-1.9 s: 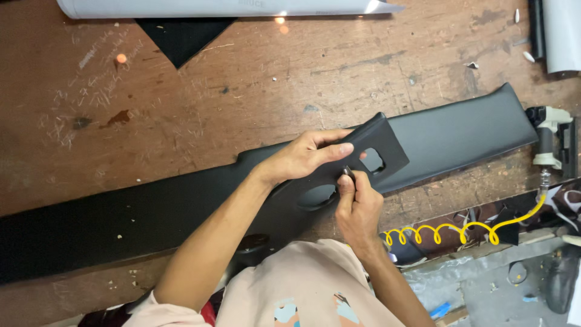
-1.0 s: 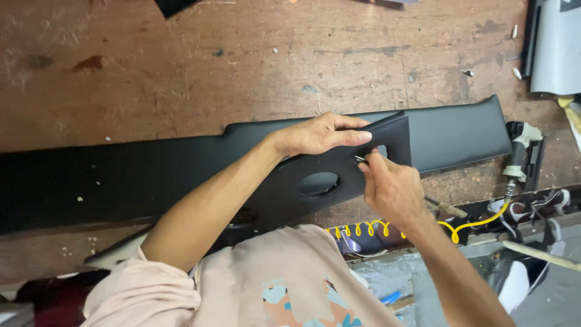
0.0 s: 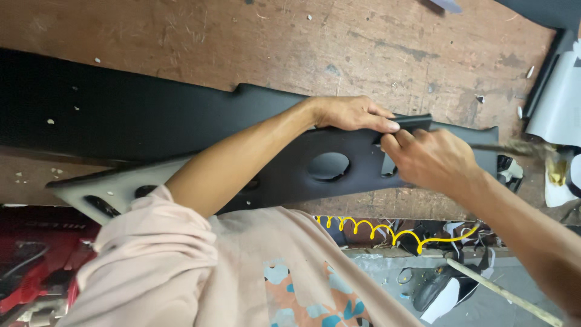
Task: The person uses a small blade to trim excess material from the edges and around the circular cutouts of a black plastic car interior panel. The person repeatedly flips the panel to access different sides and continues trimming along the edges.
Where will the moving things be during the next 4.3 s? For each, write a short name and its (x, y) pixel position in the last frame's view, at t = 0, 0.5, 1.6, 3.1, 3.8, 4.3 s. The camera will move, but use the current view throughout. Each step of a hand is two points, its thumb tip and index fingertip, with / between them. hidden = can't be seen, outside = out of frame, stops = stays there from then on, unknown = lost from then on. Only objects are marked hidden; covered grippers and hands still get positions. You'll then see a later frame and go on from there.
black panel with circular cutouts: (254, 186) (265, 190) (241, 181) (261, 177) (265, 177) (285, 194)
scissors with wrapped handles: (458, 146) (447, 147) (436, 144) (429, 128) (437, 142) (433, 160)
left hand: (394, 130)/(399, 133) (377, 129)/(380, 121) (352, 149)/(353, 135) (361, 149)/(360, 142) (360, 147)/(366, 140) (358, 144)/(360, 138)
right hand: (400, 151)/(400, 144) (376, 148)/(382, 142) (376, 150)/(377, 142) (373, 147)/(382, 143) (375, 148)/(383, 148) (372, 151)/(379, 149)

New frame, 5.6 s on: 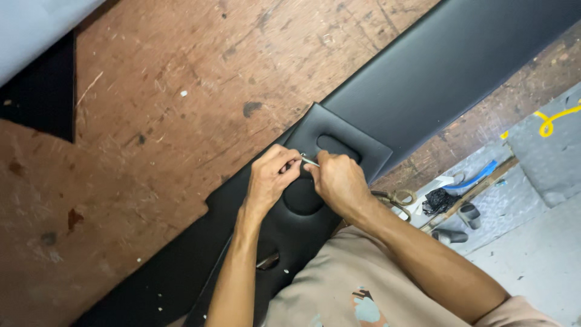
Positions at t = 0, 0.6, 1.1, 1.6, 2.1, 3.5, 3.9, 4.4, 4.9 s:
black panel with circular cutouts: (270, 252) (274, 250) (271, 254) (255, 260) (255, 260) (198, 267) (193, 283) (216, 265) (221, 253)
scissors with wrapped handles: (363, 187) (363, 194) (359, 193) (377, 184) (394, 189) (379, 141) (387, 164) hidden hidden
left hand: (299, 163)/(298, 154) (301, 164)/(301, 156) (301, 163)/(299, 157) (273, 224)/(271, 219) (235, 291)/(239, 274) (291, 174)/(276, 168) (326, 222)/(326, 220) (345, 220)/(345, 217) (339, 212)/(343, 203)
right hand: (307, 166)/(322, 167) (308, 165)/(321, 168) (306, 166)/(322, 169) (328, 158)/(337, 153) (353, 163)/(357, 159) (312, 121)/(334, 132) (325, 153)/(349, 155) (373, 222)/(375, 195) (371, 217)/(386, 225)

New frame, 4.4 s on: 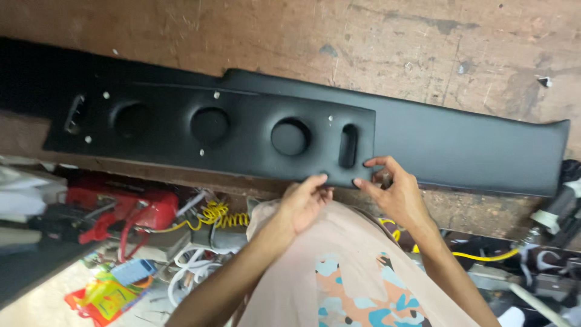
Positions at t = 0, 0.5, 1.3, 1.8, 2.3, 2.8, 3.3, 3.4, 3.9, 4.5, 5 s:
black panel with circular cutouts: (211, 127) (209, 129) (218, 129) (219, 126) (218, 126) (223, 125) (227, 125) (226, 125) (230, 118) (237, 114) (228, 114)
scissors with wrapped handles: hidden hidden (393, 184) (396, 180) (382, 194) (375, 191) (399, 177) (397, 174) (389, 172) (386, 169) (383, 191)
left hand: (324, 178)/(322, 178) (320, 173)/(322, 172) (328, 175)/(332, 176) (330, 175)/(332, 175) (328, 171)/(323, 172) (331, 174)/(327, 176) (333, 175)/(333, 177) (333, 175)/(333, 176) (339, 182)/(337, 183) (342, 180)/(340, 185) (338, 185)/(339, 181)
right hand: (357, 182)/(369, 167) (352, 182)/(354, 198) (335, 173)/(345, 174) (340, 170)/(347, 179) (354, 181)/(349, 181) (345, 177)/(349, 178) (339, 174)/(344, 171) (340, 174)/(344, 171) (340, 177)/(344, 171) (338, 184)/(342, 168) (350, 172)/(355, 172)

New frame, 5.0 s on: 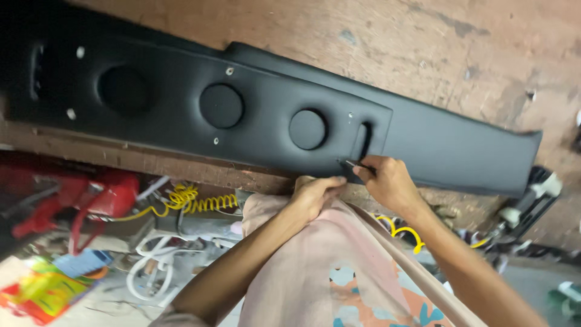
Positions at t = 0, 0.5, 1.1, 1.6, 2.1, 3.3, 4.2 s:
black panel with circular cutouts: (221, 105) (236, 113) (244, 130) (242, 129) (241, 127) (251, 115) (255, 110)
scissors with wrapped handles: (390, 186) (373, 192) (369, 201) (358, 203) (363, 205) (392, 191) (418, 178)
left hand: (340, 179)/(340, 175) (341, 149)/(346, 137) (345, 155)/(352, 141) (345, 155)/(350, 142) (347, 155)/(352, 142) (355, 153)/(361, 142) (357, 152)/(362, 142)
right hand: (357, 168)/(360, 167) (350, 161)/(354, 168) (352, 155)/(357, 161) (354, 157)/(354, 167) (356, 158)/(357, 166) (368, 155)/(372, 160) (374, 149)/(384, 151)

